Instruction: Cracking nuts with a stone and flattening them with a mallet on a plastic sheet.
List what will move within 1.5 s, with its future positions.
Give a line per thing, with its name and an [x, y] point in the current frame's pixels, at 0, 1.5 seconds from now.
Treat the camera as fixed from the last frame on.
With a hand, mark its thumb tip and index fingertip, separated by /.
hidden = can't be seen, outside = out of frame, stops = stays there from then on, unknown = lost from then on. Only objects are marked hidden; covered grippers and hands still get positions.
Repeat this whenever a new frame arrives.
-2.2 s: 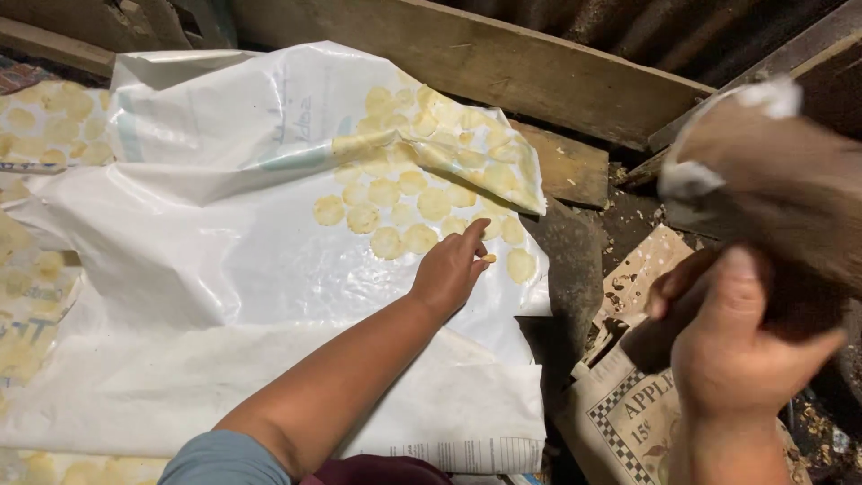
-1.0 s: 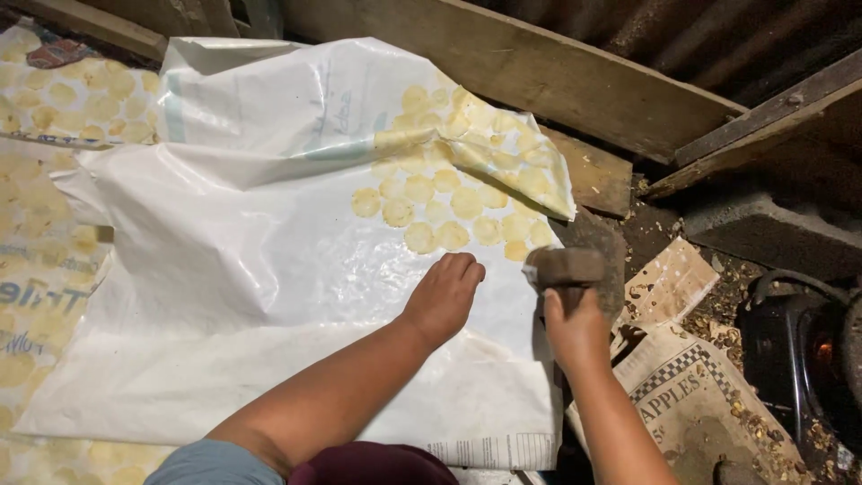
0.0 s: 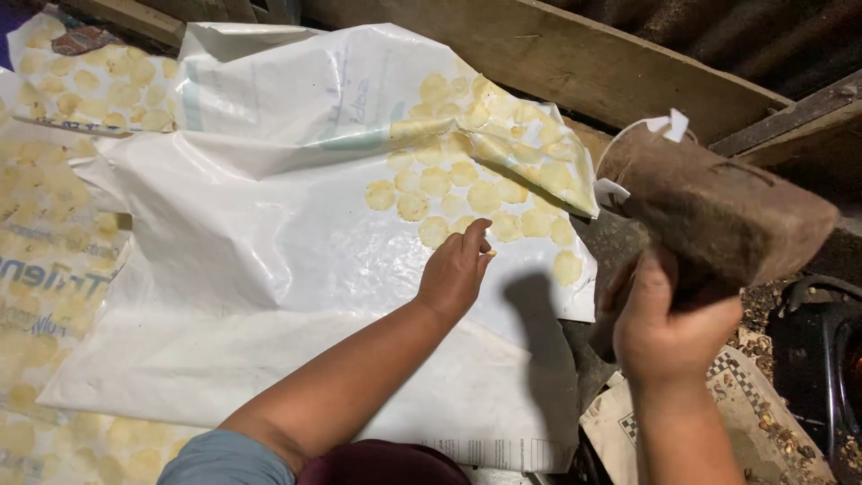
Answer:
mallet with dark brown handle: [700, 229] [571, 234]
left hand: [486, 259]/[487, 225] [459, 274]/[443, 226]
right hand: [630, 258]/[629, 263] [542, 252]/[565, 261]

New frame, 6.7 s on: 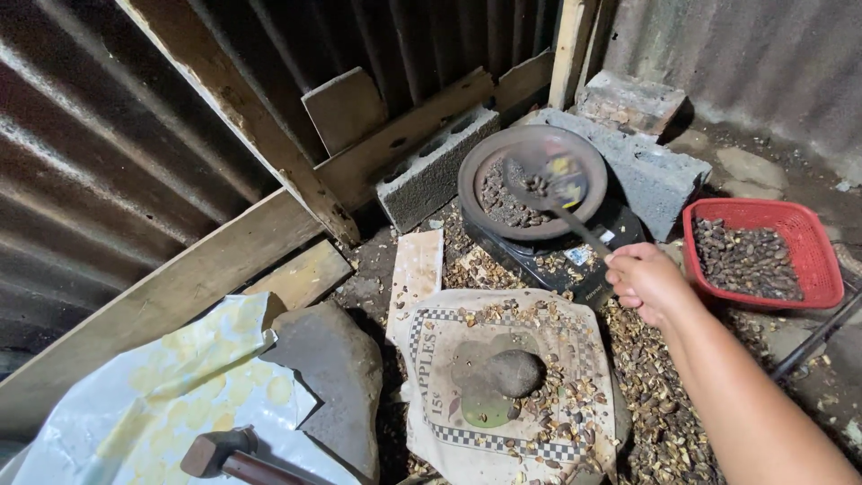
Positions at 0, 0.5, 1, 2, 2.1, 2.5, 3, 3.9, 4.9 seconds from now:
perforated ladle with wooden handle: [560, 210] [555, 213] [559, 213] [523, 219] [552, 178] [571, 212] [566, 187] [573, 203] [573, 203]
round grey stone: [513, 372] [513, 372] [513, 372] [513, 372] [513, 372] [513, 372] [513, 372] [519, 336] [507, 342]
handful of roasted nuts: hidden [536, 192] [540, 192] [454, 276] [462, 302] [465, 385] [441, 394] [501, 354] [491, 353]
right hand: [616, 259]/[617, 255] [611, 263]/[619, 256] [609, 271]/[615, 262] [614, 299]/[614, 275] [620, 260]/[620, 235] [606, 249]/[601, 238] [607, 246]/[608, 224] [514, 345]/[514, 317] [497, 350]/[504, 333]

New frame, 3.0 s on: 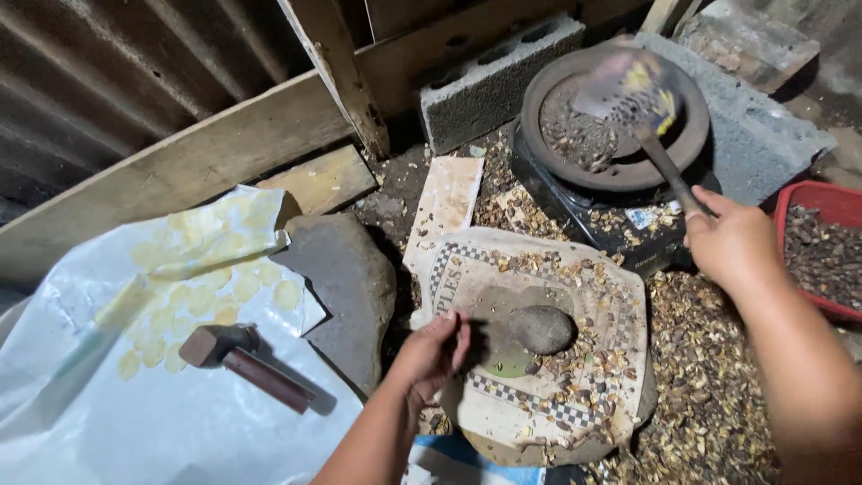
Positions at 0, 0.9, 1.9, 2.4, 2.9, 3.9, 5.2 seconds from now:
round grey stone: [540, 329] [560, 299] [546, 303] [538, 302] [536, 300] [524, 299] [565, 298]
handful of roasted nuts: [458, 339] [528, 311] [517, 308] [519, 322] stops
left hand: [449, 314]/[462, 317] [527, 316]/[522, 302] [508, 313]/[508, 306] [502, 319]/[503, 307] [507, 319]/[501, 302] [488, 312]/[483, 306] [493, 312]/[472, 280]
right hand: [698, 220]/[704, 194] [552, 308]/[557, 277] [531, 308]/[541, 292] [530, 304]/[538, 276] [520, 305]/[530, 280] [508, 305]/[519, 281] [543, 320]/[541, 280]

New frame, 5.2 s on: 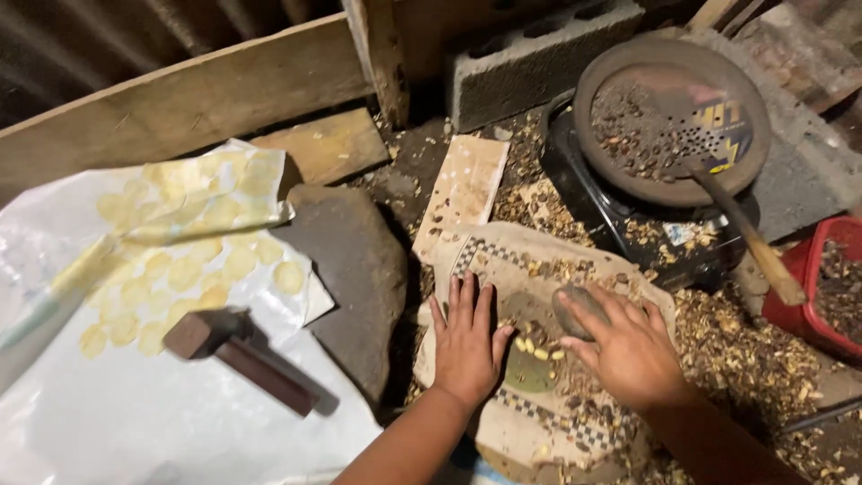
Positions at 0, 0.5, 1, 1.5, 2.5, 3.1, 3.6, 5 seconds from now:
mallet with dark brown handle: [232, 350] [232, 350] [232, 350] [232, 350] [232, 350] [232, 350] [232, 350] [283, 333]
round grey stone: [579, 310] [601, 314] [601, 314] [601, 314] [601, 314] [601, 314] [601, 314] hidden
left hand: [510, 324]/[488, 284] [543, 331]/[525, 286] [541, 327]/[523, 288] [527, 314]/[519, 278] [503, 320]/[493, 312] [495, 335]/[495, 332] [481, 343]/[483, 331] [227, 334]/[226, 317]
right hand: [565, 339]/[565, 293] [545, 209]/[550, 216] [517, 202]/[521, 198] [512, 205]/[513, 186] [557, 342]/[554, 329] [542, 329]/[537, 327] [520, 347]/[510, 340] [313, 345]/[335, 317]

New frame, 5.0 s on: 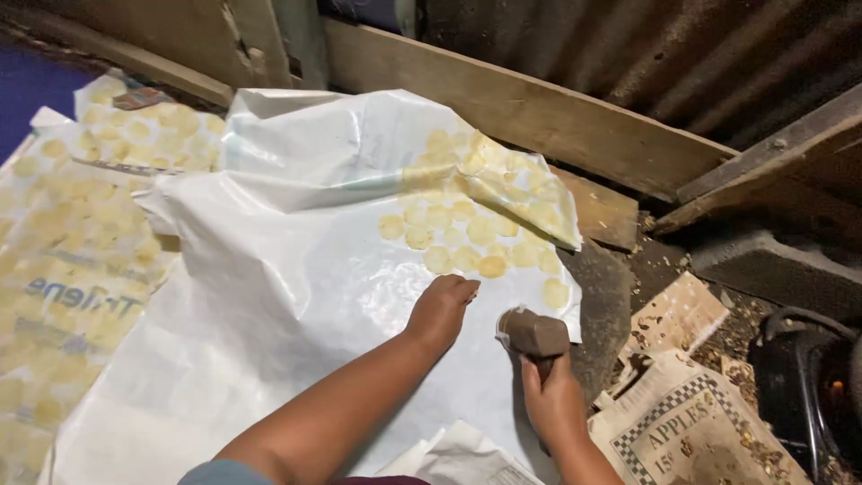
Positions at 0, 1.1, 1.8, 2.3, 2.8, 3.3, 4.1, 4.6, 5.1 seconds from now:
mallet with dark brown handle: [535, 339] [530, 278] [548, 278] [543, 292] [678, 268] [508, 296] [484, 309] [585, 266] [495, 273]
handful of roasted nuts: hidden [482, 298] [466, 302] [454, 305] [485, 305] hidden hidden [435, 311] hidden
left hand: [471, 300]/[478, 288] [484, 303]/[484, 294] [479, 304]/[470, 300] [454, 313]/[456, 306] [481, 310]/[481, 303] [442, 316]/[449, 305] [428, 325]/[435, 319] [439, 311]/[440, 276] [418, 298]/[417, 276]
right hand: [531, 362]/[550, 355] [523, 297]/[544, 307] [543, 294]/[568, 301] [525, 318]/[555, 319] [625, 301]/[633, 304] [501, 323]/[526, 326] [482, 330]/[512, 318] [545, 306]/[565, 290] [485, 303]/[512, 301]

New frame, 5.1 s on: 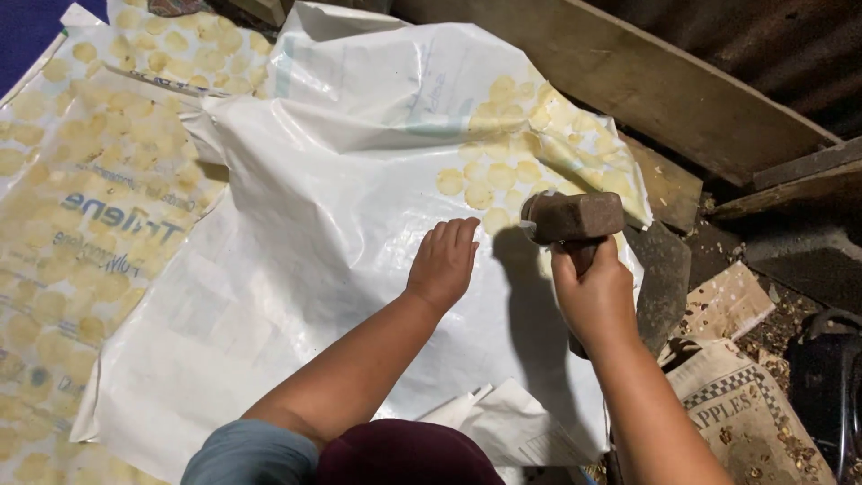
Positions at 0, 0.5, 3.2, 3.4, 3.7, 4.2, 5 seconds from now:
mallet with dark brown handle: [574, 229] [547, 258] [691, 291] stops
right hand: [548, 260]/[576, 261] [539, 284]/[567, 279] outside outside outside outside outside

